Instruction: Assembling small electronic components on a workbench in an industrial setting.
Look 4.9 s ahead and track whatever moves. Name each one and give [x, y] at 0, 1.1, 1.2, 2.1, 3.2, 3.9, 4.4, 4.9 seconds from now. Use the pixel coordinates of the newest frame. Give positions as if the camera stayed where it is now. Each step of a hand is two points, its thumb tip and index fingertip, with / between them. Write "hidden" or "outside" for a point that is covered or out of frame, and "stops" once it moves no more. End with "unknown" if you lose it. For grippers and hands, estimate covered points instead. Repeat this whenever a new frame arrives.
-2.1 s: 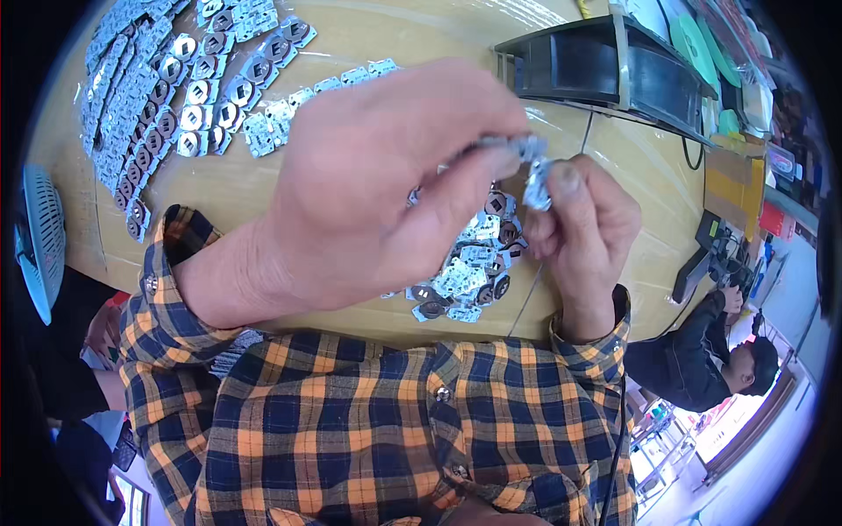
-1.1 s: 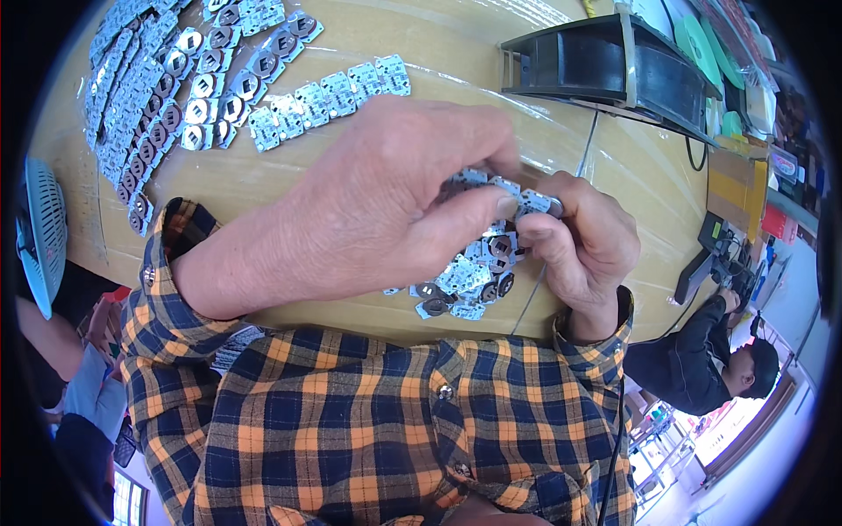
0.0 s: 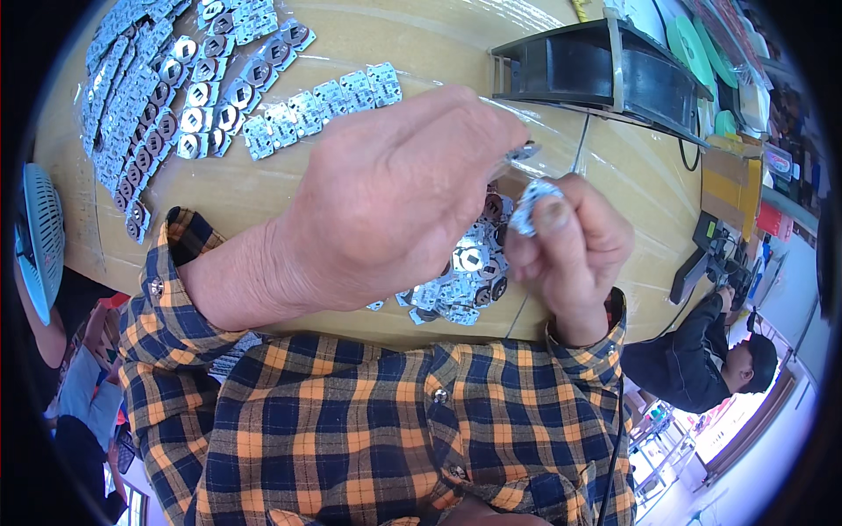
light blue circuit board strip: [518, 154] [510, 192] [515, 209] [520, 177] [539, 183] [526, 197] [526, 210] [537, 223]
left hand: [484, 166]/[517, 134] [495, 202]/[517, 185] [494, 217]/[515, 200] [523, 195]/[528, 181] [498, 190]/[541, 167] [480, 199]/[516, 182] [504, 213]/[505, 208] [535, 216]/[519, 217]
right hand: [551, 201]/[535, 235] [560, 196]/[537, 224] [568, 199]/[544, 227] [598, 182]/[560, 220] [571, 190]/[541, 199] [570, 186]/[543, 210] [552, 216]/[540, 230] [585, 211]/[546, 255]

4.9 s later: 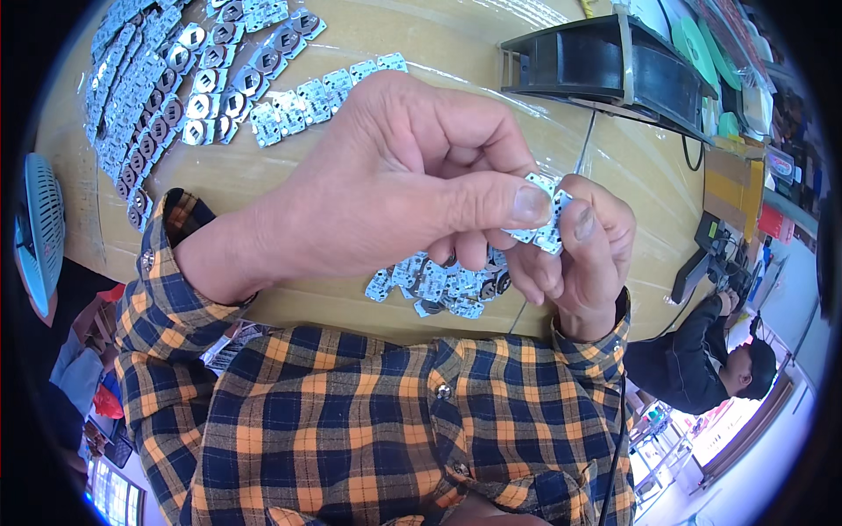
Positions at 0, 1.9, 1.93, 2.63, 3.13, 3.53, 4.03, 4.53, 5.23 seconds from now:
light blue circuit board strip: [537, 213] [546, 194] [547, 194] [556, 218] [555, 199] [578, 194] [558, 177] hidden hidden
light blue circuit board strip: [326, 96] [326, 96] [326, 96] [326, 96] [326, 96] [326, 96] [460, 118] [490, 191] [524, 199]
left hand: [535, 205]/[519, 207] [525, 196]/[530, 194] [528, 196]/[533, 195] [546, 213]/[538, 210] [534, 224]/[542, 196] [490, 266]/[492, 243] [425, 109]/[431, 83] [484, 207]/[487, 192] [522, 216]/[520, 196]
right hand: [585, 201]/[546, 246] [574, 200]/[567, 222] [571, 201]/[564, 223] [579, 195]/[546, 237] [582, 188]/[547, 216] [589, 177]/[565, 207] [568, 176]/[541, 196] [556, 193]/[541, 223] [598, 174]/[580, 229]

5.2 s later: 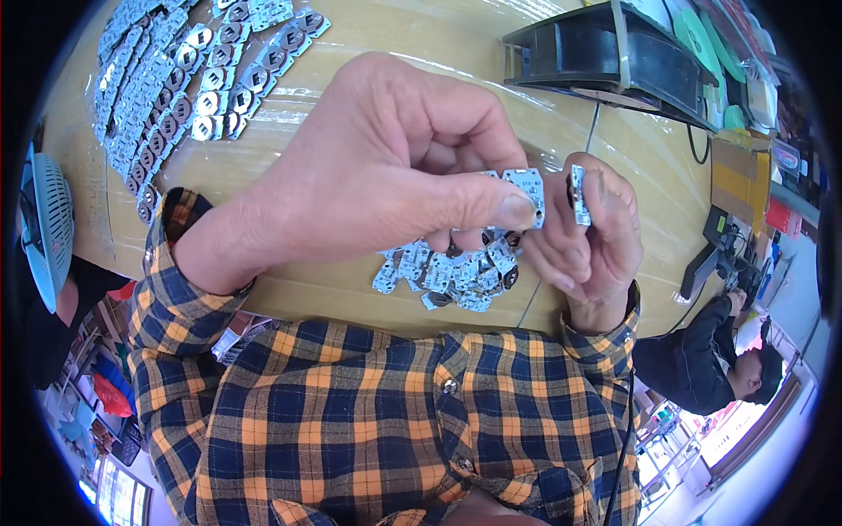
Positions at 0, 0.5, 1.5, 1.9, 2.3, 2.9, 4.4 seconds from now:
light blue circuit board strip: [510, 193] [532, 168] [523, 143] [490, 118] [495, 190] [485, 158] [508, 149]
left hand: [513, 212]/[513, 192] [480, 166]/[521, 145] [478, 153]/[508, 130] [476, 138]/[498, 118] [485, 203]/[496, 191] [505, 176]/[528, 153] [492, 164]/[509, 136]
right hand: [597, 168]/[578, 226] [582, 163]/[570, 202] [563, 145]/[551, 192] [551, 165]/[535, 203] [532, 203]/[531, 215] [590, 161]/[563, 211] [566, 148]/[544, 199]

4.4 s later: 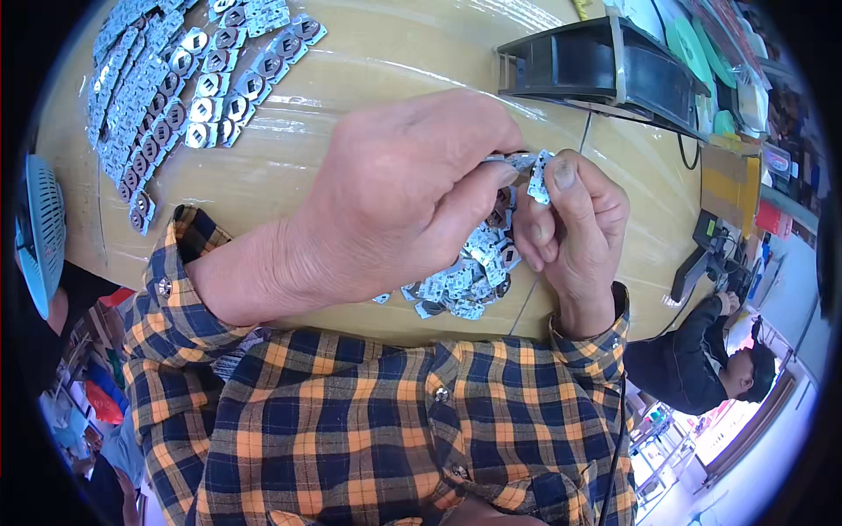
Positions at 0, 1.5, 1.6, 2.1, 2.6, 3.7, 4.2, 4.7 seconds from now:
light blue circuit board strip: [510, 160] [485, 180] [491, 190] [486, 190] [497, 185] [536, 171] [528, 167] [531, 187]
left hand: [493, 174]/[511, 148] [495, 186]/[510, 183] [491, 199]/[505, 197] [488, 205]/[501, 202] [496, 196]/[504, 180] [512, 176]/[550, 149] [513, 184]/[547, 165] [505, 189]/[541, 173]
right hand: [563, 159]/[542, 208] [529, 212]/[530, 233] [534, 216]/[531, 239] [526, 211]/[532, 225] [513, 223]/[531, 214] [566, 168]/[549, 209] [585, 166]/[569, 207] [569, 175]/[547, 214]

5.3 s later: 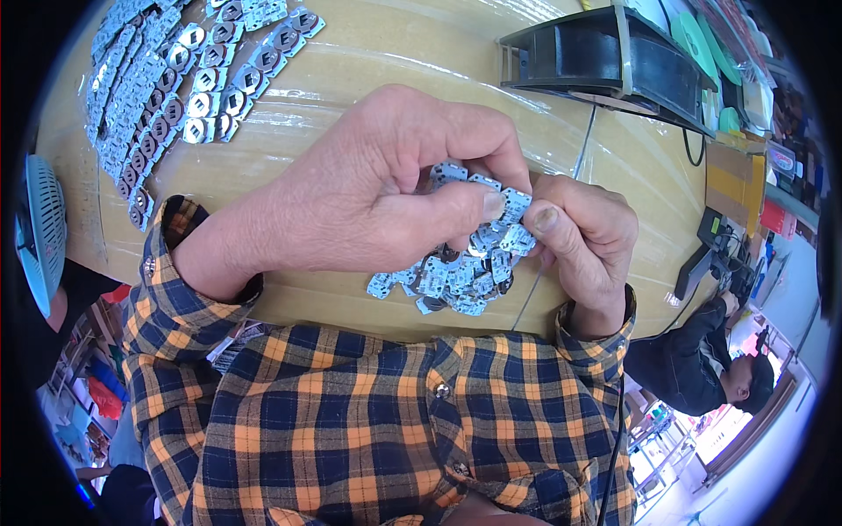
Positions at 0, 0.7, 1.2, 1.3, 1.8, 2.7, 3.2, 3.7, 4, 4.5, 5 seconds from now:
light blue circuit board strip: [487, 192] [519, 197] [517, 175] [512, 160] [531, 164] [530, 177] [525, 166] [520, 186] [526, 202] [529, 174] [524, 154]
left hand: [486, 197]/[511, 197] [523, 194]/[521, 194] [524, 163]/[535, 176] [524, 157]/[539, 160] [506, 169]/[550, 144] [506, 185]/[542, 163] [500, 175]/[533, 155] [503, 189]/[519, 175] [521, 194]/[528, 175] [504, 178]/[531, 155] [496, 162]/[524, 136]
right hand: [530, 207]/[523, 230] [552, 203]/[534, 228] [583, 174]/[545, 226] [586, 178]/[551, 225] [581, 174]/[551, 215] [580, 177]/[546, 202] [528, 195]/[528, 217] [516, 204]/[531, 207] [575, 188]/[547, 235] [562, 180]/[533, 208] [559, 179]/[535, 209]

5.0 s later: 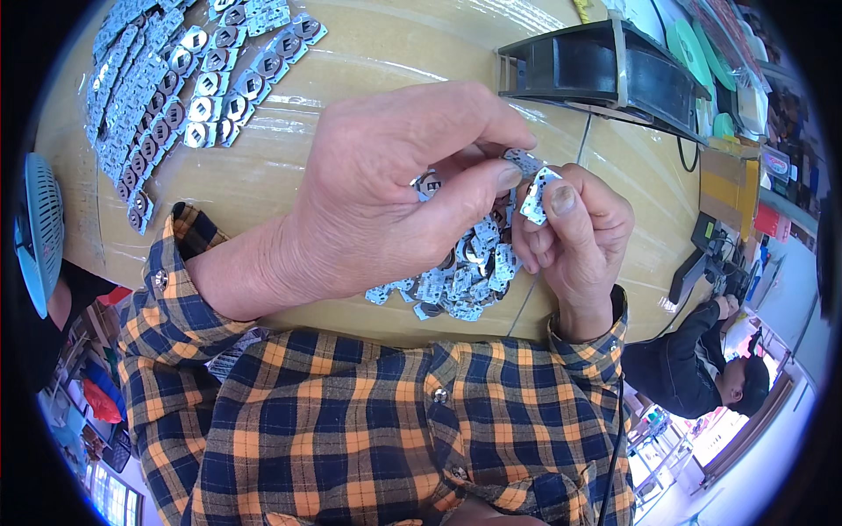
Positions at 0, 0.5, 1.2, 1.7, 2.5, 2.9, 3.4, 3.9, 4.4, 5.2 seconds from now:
light blue circuit board strip: [522, 163] [521, 166] [521, 158] [518, 176] [532, 214] [543, 180] [541, 171] [540, 163] hidden hidden
circuit board strip with round battery holders: [268, 67] [268, 67] [268, 67] [268, 67] [268, 67] [268, 67] [268, 67] [268, 67] [268, 67] [333, 46]
left hand: [495, 171]/[523, 145] [489, 167]/[523, 143] [492, 160]/[519, 141] [497, 162]/[512, 137] [521, 207]/[527, 200] [522, 189]/[528, 153] [514, 189]/[527, 154] [513, 173]/[529, 149] [403, 159]/[397, 146] [302, 51]/[304, 36]
right hand: [555, 187]/[532, 216] [549, 181]/[529, 206] [551, 165]/[529, 201] [507, 207]/[516, 221] [548, 202]/[525, 232] [571, 165]/[540, 213] [570, 151]/[544, 206] [562, 151]/[539, 195] [588, 158]/[569, 202] [552, 168]/[538, 207]

